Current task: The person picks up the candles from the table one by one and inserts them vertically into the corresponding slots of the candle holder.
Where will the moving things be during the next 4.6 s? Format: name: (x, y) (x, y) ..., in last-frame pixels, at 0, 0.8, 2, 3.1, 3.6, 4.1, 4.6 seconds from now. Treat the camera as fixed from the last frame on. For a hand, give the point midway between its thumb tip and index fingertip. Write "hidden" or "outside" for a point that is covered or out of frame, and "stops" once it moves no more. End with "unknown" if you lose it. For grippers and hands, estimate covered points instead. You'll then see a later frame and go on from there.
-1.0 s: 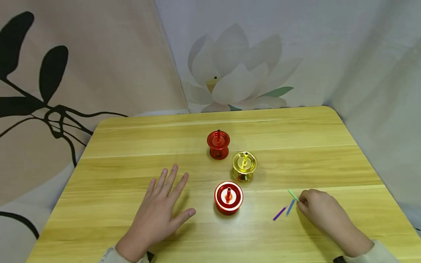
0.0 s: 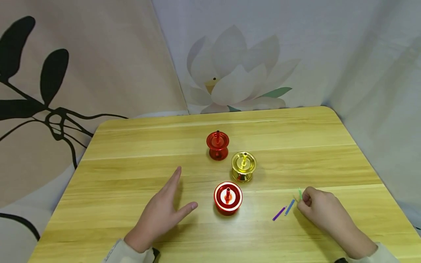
green candle: (301, 196) (299, 195) (300, 198) (284, 183) (271, 173) (262, 163) (254, 153)
left hand: (184, 185) (192, 160) (213, 139) stops
right hand: (298, 202) (296, 202) (295, 204) (280, 190) (266, 180) (258, 171) (250, 161)

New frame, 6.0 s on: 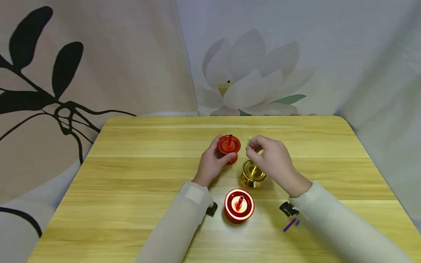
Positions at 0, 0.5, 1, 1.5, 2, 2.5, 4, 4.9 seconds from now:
green candle: (249, 143) (241, 136) (235, 133) stops
right hand: (245, 149) (236, 142) (231, 137) (229, 134) (228, 136) (230, 137) (255, 157) (275, 184)

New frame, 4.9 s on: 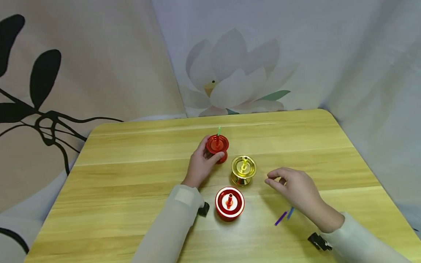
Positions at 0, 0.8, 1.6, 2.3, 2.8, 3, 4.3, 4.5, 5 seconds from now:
left hand: (213, 143) (213, 143) (212, 143) (206, 151) (207, 160) (210, 162) (237, 164) stops
right hand: (263, 180) (280, 203) (287, 211) stops

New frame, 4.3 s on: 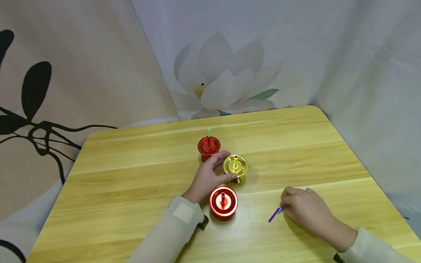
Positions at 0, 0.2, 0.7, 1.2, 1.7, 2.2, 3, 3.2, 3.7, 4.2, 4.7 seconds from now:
blue candle: (282, 210) (282, 210) (282, 211) (282, 206) (278, 198) (266, 187) (250, 166) (247, 161) (239, 150) stops
right hand: (279, 208) (280, 208) (280, 209) (279, 209) (274, 202) (261, 190) (246, 170) (243, 165) (235, 153) stops

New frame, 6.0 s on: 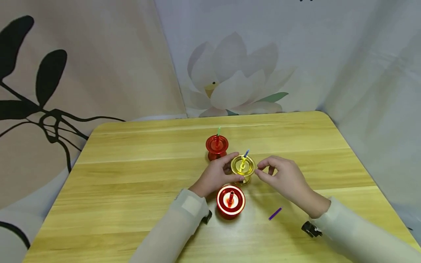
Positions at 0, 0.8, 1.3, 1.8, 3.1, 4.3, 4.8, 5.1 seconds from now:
purple candle: (275, 213) (275, 213) (275, 214) (276, 216) (276, 216) (275, 213) (270, 201) (264, 198)
left hand: (238, 165) (238, 165) (238, 165) (238, 165) (219, 185) (233, 198) stops
right hand: (253, 172) (264, 200) (270, 212) (271, 216) (272, 216) (271, 214) (267, 206) (261, 203)

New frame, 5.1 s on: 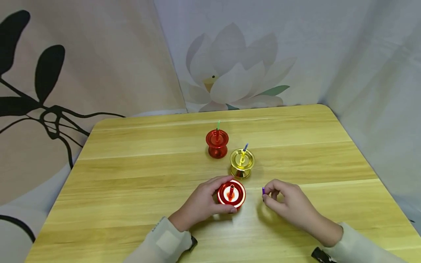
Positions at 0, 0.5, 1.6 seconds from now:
purple candle: (264, 192) (255, 190) (235, 178)
right hand: (261, 197) (252, 194) (233, 182)

